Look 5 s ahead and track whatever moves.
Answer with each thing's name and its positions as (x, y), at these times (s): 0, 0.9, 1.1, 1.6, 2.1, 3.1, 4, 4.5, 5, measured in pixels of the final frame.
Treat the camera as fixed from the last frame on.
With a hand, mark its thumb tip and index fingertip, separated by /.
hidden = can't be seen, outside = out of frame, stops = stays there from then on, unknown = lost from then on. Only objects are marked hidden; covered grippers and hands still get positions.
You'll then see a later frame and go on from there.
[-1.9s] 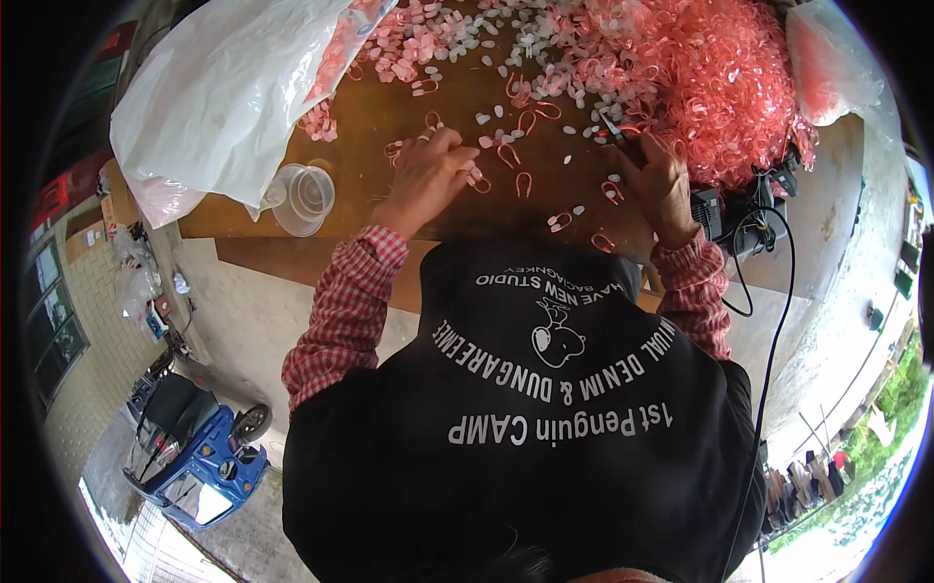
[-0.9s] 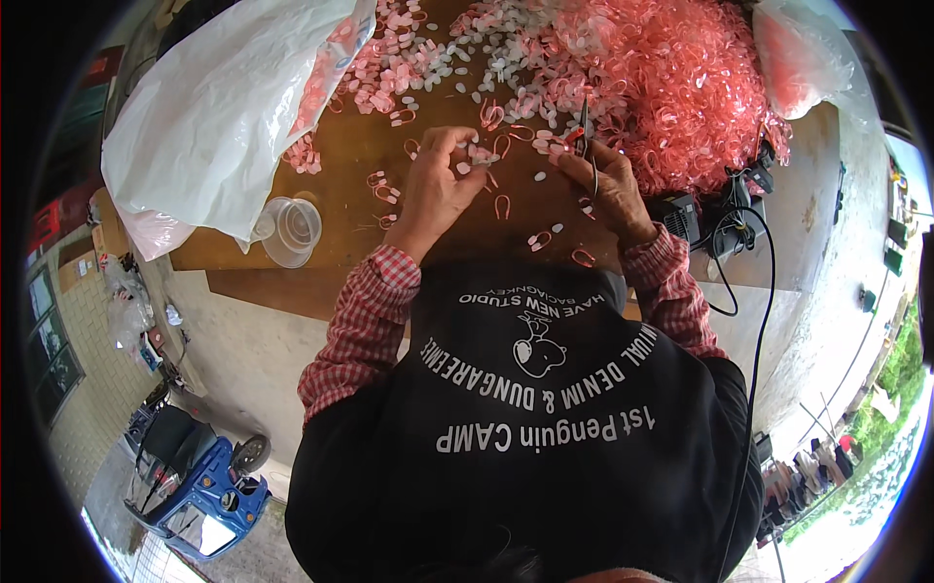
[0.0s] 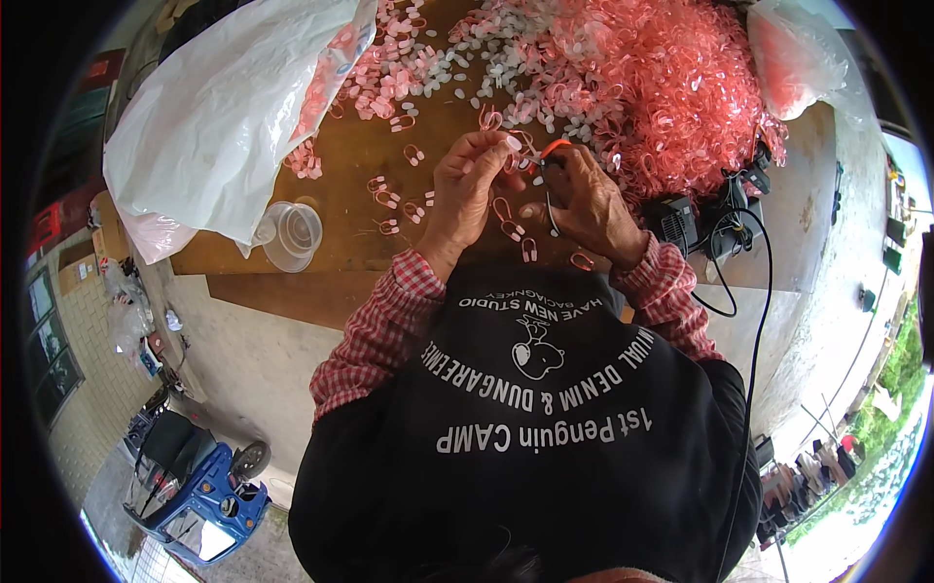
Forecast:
small red-handled scissors: (541, 160) (539, 159) (542, 158) (543, 164) (564, 140) (581, 135) (552, 157) stops
pink plastic loop with tabs: (512, 144) (521, 142) (523, 141) (520, 146) (528, 148) (521, 152) (533, 139) stops
left hand: (500, 150)/(503, 139) (515, 143)/(515, 136) (516, 142)/(514, 134) (516, 143)/(512, 135) (531, 160)/(530, 146) (529, 166)/(530, 165) (537, 156)/(531, 153) stops
right hand: (525, 215)/(548, 154) (520, 189)/(550, 169) (520, 187)/(550, 163) (529, 187)/(559, 178) (540, 164)/(540, 155) (555, 155)/(563, 151) (544, 184)/(562, 168) (538, 186)/(566, 170) (540, 184)/(569, 171)

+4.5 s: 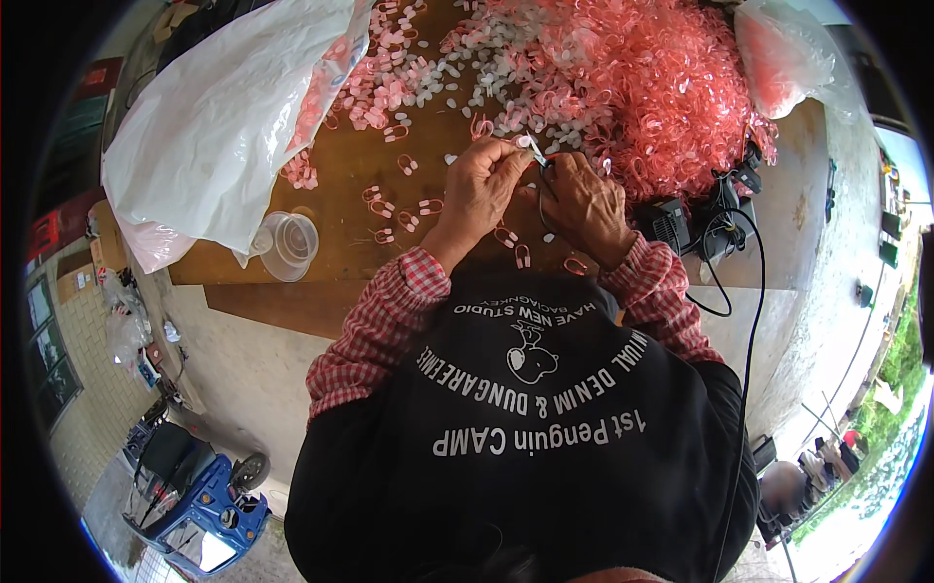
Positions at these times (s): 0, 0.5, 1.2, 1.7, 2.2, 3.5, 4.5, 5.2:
small red-handled scissors: (543, 162) (544, 163) (553, 173) (559, 153) (558, 171) (568, 175) (531, 173) (553, 170)
pink plastic loop with tabs: (522, 143) (521, 144) (513, 155) (526, 174) (538, 185) hidden hidden hidden
pink plastic loop with tabs: hidden hidden hidden hidden hidden (474, 186) (510, 157) (500, 155)
left hand: (526, 156)/(522, 160) (524, 158)/(519, 163) (511, 167)/(506, 167) (525, 189)/(524, 181) (531, 206)/(536, 196) (468, 188)/(463, 183) (509, 168)/(507, 167) (499, 163)/(495, 162)
right hand: (530, 192)/(556, 176) (531, 190)/(560, 176) (544, 187)/(565, 186) (536, 182)/(537, 175) (540, 194)/(541, 185) (552, 203)/(575, 185) (533, 201)/(544, 188) (541, 187)/(562, 187)

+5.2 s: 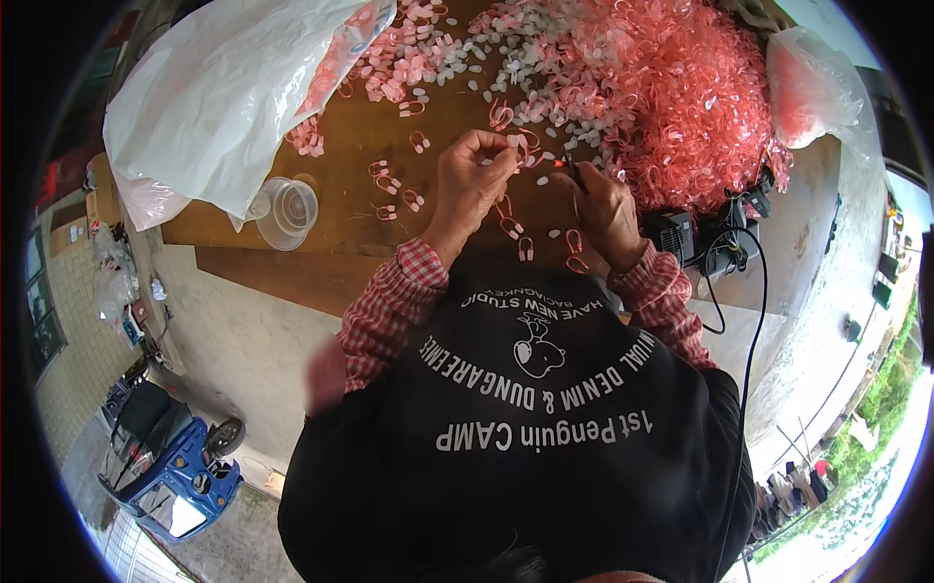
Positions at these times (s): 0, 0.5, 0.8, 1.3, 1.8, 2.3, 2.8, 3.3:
small red-handled scissors: (569, 166) (563, 156) (556, 163) (555, 164) (553, 170) (553, 177) (555, 176) (556, 186)
pink plastic loop with tabs: (518, 144) (528, 145) (530, 142) (532, 144) (530, 151) (527, 161) stops
left hand: (516, 153)/(512, 150) (527, 162)/(518, 147) (532, 156)/(520, 129) (529, 157)/(520, 129) (525, 155)/(519, 133) (525, 162)/(521, 144) (521, 168)/(521, 162) (520, 170)/(525, 165)
right hand: (555, 182)/(576, 185) (546, 185)/(571, 159) (542, 201)/(571, 162) (539, 203)/(568, 163) (542, 200)/(571, 185) (542, 201)/(572, 190) (544, 199)/(574, 192) (545, 206)/(576, 204)

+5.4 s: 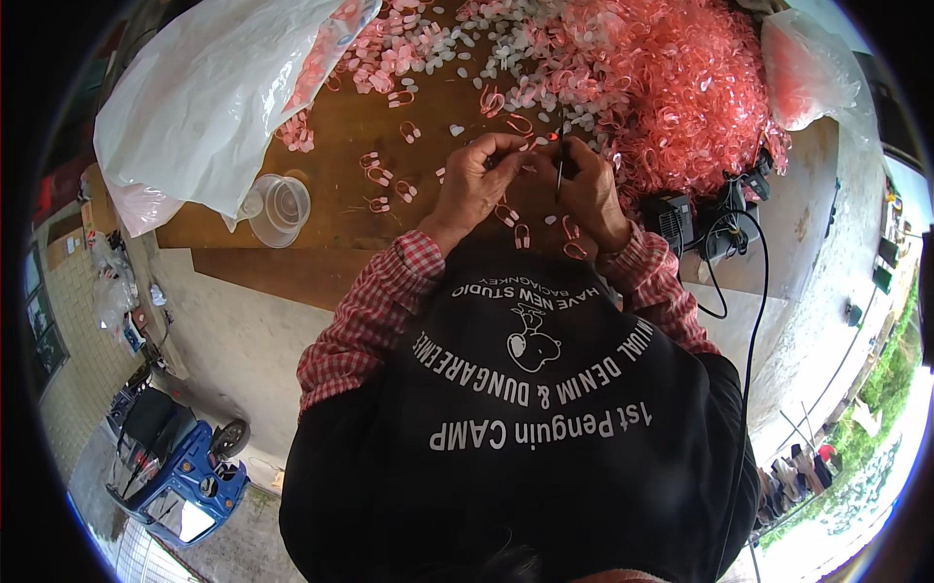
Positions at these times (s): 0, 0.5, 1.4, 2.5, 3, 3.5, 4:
small red-handled scissors: (562, 146) (621, 130) (558, 163) (553, 153) (561, 161) (569, 155) (570, 162)
pink plastic loop with tabs: (530, 147) (501, 122) hidden hidden hidden hidden hidden
pink plastic loop with tabs: (506, 214) (506, 214) (519, 143) (525, 135) (524, 134) (527, 134) (533, 140)
left hand: (520, 158)/(523, 154) (485, 133)/(484, 120) (506, 153)/(521, 147) (522, 150)/(533, 155) (520, 144)/(528, 140) (527, 148)/(527, 147) (531, 153)/(527, 160)
right hand: (538, 160)/(550, 156) (607, 146)/(615, 140) (543, 206)/(562, 160) (549, 180)/(561, 149) (555, 180)/(570, 173) (563, 186)/(580, 151) (560, 202)/(582, 153)

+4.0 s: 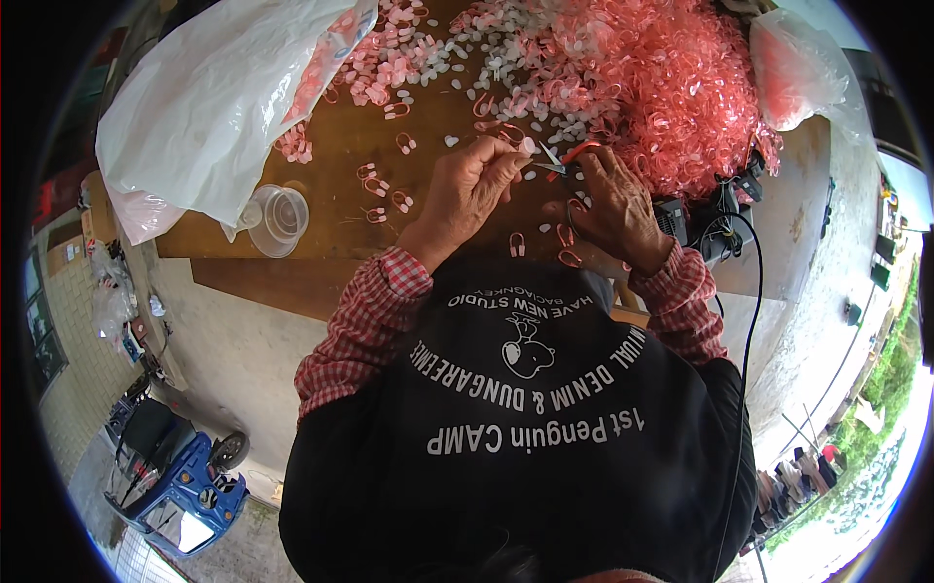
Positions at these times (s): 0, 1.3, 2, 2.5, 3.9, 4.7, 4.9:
small red-handled scissors: (562, 169) (580, 152) (624, 140) (612, 151) (551, 170) (545, 171) (554, 178)
pink plastic loop with tabs: (524, 147) (537, 158) (506, 155) hidden hidden hidden hidden
pink plastic loop with tabs: (517, 245) (517, 245) (517, 245) (517, 251) (533, 148) (522, 145) (514, 148)
left hand: (523, 160)/(519, 168) (532, 164)/(530, 168) (510, 163)/(509, 164) (510, 246)/(521, 238) (530, 159)/(531, 165) (526, 154)/(519, 163) (518, 154)/(514, 159)
right hand: (553, 208)/(573, 160) (547, 170)/(547, 159) (591, 149)/(583, 144) (597, 169)/(606, 164) (549, 191)/(564, 177) (546, 195)/(558, 188) (548, 192)/(561, 196)

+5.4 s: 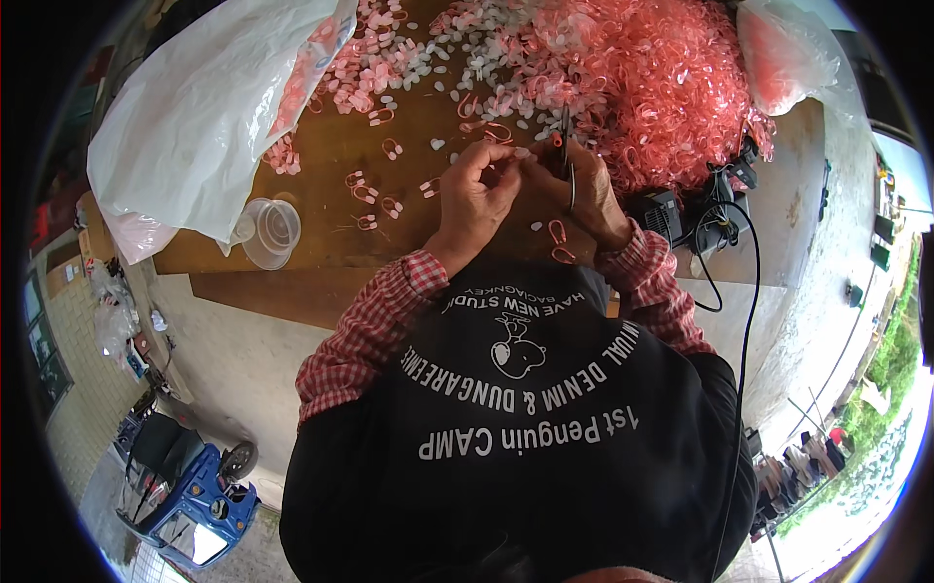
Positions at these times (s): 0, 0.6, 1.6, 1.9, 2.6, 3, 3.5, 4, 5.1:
small red-handled scissors: (565, 147) (594, 133) (557, 157) (541, 160) (542, 160) (542, 166) (541, 176) (534, 155) (540, 147)
pink plastic loop with tabs: (521, 153) (530, 168) (510, 136) (520, 137) (522, 143) (521, 151) (513, 155) (511, 165) hidden
left hand: (518, 164)/(516, 153) (532, 185)/(529, 183) (519, 159)/(509, 159) (528, 159)/(515, 156) (523, 162)/(515, 160) (515, 165)/(509, 162) (504, 160)/(504, 148) (511, 174)/(514, 168) (370, 158)/(372, 153)
right hand: (528, 169)/(533, 157) (553, 151)/(552, 154) (539, 182)/(564, 161) (530, 191)/(553, 168) (538, 180)/(556, 161) (537, 187)/(561, 174) (534, 194)/(560, 189) (521, 175)/(520, 159) (542, 167)/(548, 152)

